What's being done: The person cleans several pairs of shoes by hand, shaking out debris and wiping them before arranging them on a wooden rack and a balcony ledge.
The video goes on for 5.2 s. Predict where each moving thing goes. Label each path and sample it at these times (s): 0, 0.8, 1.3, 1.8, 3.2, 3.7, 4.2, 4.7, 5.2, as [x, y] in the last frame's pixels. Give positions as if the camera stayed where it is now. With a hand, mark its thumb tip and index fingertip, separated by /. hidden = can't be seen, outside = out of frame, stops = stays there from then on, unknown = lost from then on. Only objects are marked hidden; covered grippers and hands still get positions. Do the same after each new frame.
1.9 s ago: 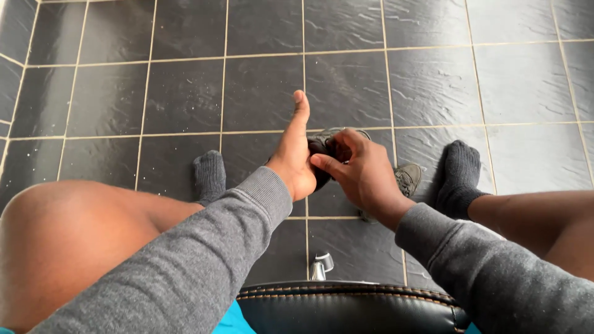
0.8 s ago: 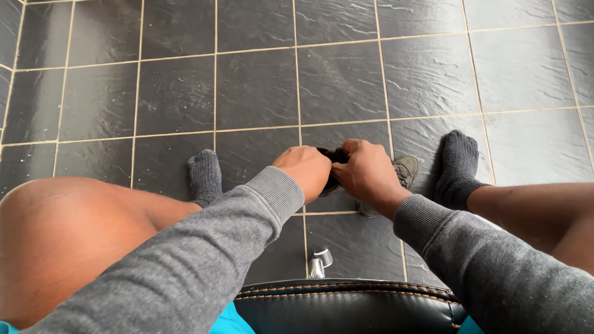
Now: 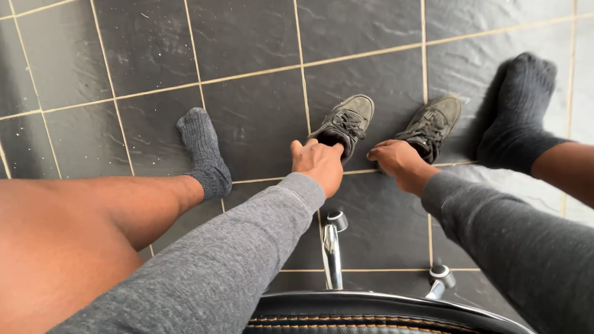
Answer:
olive-grey lace-up sneaker: [343, 127] [312, 99] [309, 61] hidden hidden hidden hidden hidden hidden
olive-grey lace-up sneaker: [427, 132] [357, 112] [358, 64] hidden hidden hidden hidden hidden hidden
left hand: [332, 161]/[337, 161] [317, 145]/[318, 146] [312, 120]/[316, 102] unknown
right hand: [371, 156]/[367, 154] [351, 151]/[349, 103] [346, 104]/[330, 59] unknown

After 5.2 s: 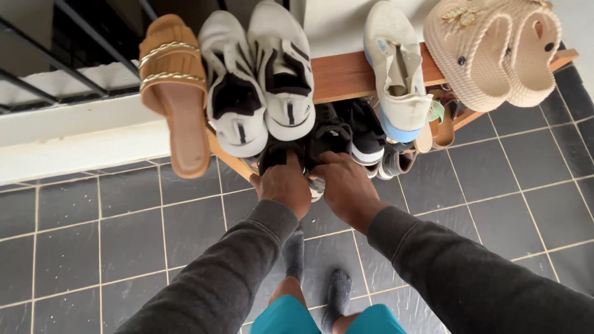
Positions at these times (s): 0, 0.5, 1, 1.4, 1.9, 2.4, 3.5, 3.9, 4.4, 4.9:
olive-grey lace-up sneaker: [281, 154] [281, 147] [281, 140] [277, 144] hidden hidden [274, 165] [274, 165] hidden hidden
olive-grey lace-up sneaker: [330, 137] [331, 126] [329, 118] [328, 117] [327, 116] [327, 123] [316, 149] [316, 149] hidden hidden
left hand: [299, 186]/[293, 164] [307, 167]/[298, 149] [304, 153]/[300, 143] [301, 149]/[298, 146] [302, 151]/[300, 145] [316, 168]/[301, 137] outside/[175, 321] outside outside outside
right hand: [332, 185]/[311, 176] [336, 174]/[316, 162] [331, 161]/[317, 151] [327, 157]/[312, 144] [320, 159]/[310, 140] [325, 182]/[319, 157] outside outside outside outside

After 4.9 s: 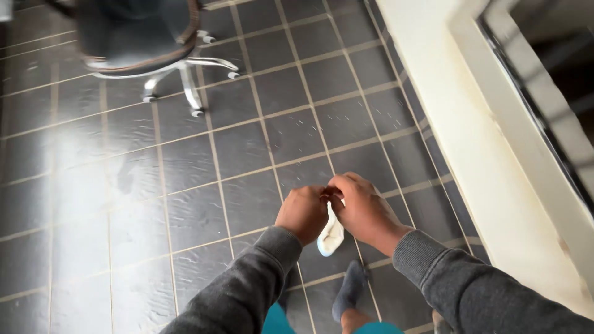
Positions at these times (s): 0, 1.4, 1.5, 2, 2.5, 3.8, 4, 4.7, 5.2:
left hand: [322, 195]/[327, 198] outside outside outside outside outside outside outside outside
right hand: [332, 196]/[331, 191] outside outside outside outside outside outside outside outside

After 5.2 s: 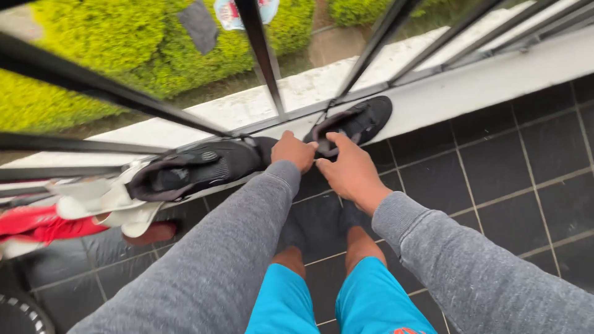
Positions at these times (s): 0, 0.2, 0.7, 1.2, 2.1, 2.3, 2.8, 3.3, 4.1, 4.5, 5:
black sneaker with purple lining: [351, 125] [350, 126] [362, 141] [497, 166] outside outside outside outside outside outside outside
left hand: [317, 143]/[292, 136] [325, 142]/[304, 144] [330, 155]/[319, 151] [470, 167]/[481, 133] outside outside outside outside outside outside outside
right hand: [319, 163]/[330, 135] [330, 163]/[345, 131] [372, 161]/[386, 122] [520, 184]/[559, 158] outside outside outside outside outside outside outside

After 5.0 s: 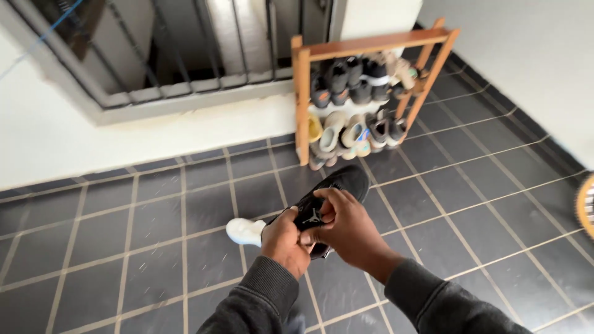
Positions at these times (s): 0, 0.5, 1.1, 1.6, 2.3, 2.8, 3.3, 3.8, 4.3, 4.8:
black sneaker with purple lining: [320, 204] [354, 112] [414, 37] [431, 5] outside [446, 0] [433, 12] stops
left hand: [290, 207]/[299, 210] [340, 115]/[342, 122] [397, 46]/[395, 49] [420, 9]/[418, 9] outside outside/[443, 1] [423, 25]/[416, 29] [431, 17]/[423, 20] [441, 22]/[420, 17] [447, 22]/[421, 11]
right hand: [304, 240]/[314, 193] [351, 133]/[367, 105] [424, 47]/[422, 33] [436, 13]/[434, 3] [440, 15]/[450, 2] [451, 13]/outside [450, 3]/outside [448, 6]/[439, 0] [447, 15]/[436, 10] [442, 16]/[434, 10]

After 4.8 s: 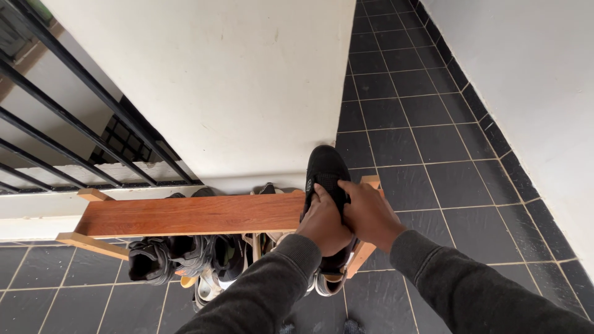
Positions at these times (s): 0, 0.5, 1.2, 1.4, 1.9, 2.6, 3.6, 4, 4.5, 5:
black sneaker with purple lining: [329, 193] [328, 193] [328, 203] [330, 203] [325, 203] [329, 182] [331, 162] stops
left hand: [348, 230]/[311, 183] [347, 233]/[325, 188] [314, 211]/[308, 213] [317, 212]/[314, 216] [322, 213]/[313, 214] [315, 204]/[306, 177] [324, 193]/[307, 164] [331, 195]/[307, 165] [333, 184]/[298, 157] [253, 178]/[242, 163]
right hand: [347, 208]/[344, 182] [344, 210]/[355, 202] [355, 225]/[358, 217] [349, 210]/[357, 223] [327, 206]/[344, 218] [332, 197]/[340, 200] [347, 188]/[348, 176] [354, 188]/[358, 172] [349, 171]/[371, 145] [260, 180]/[263, 167]

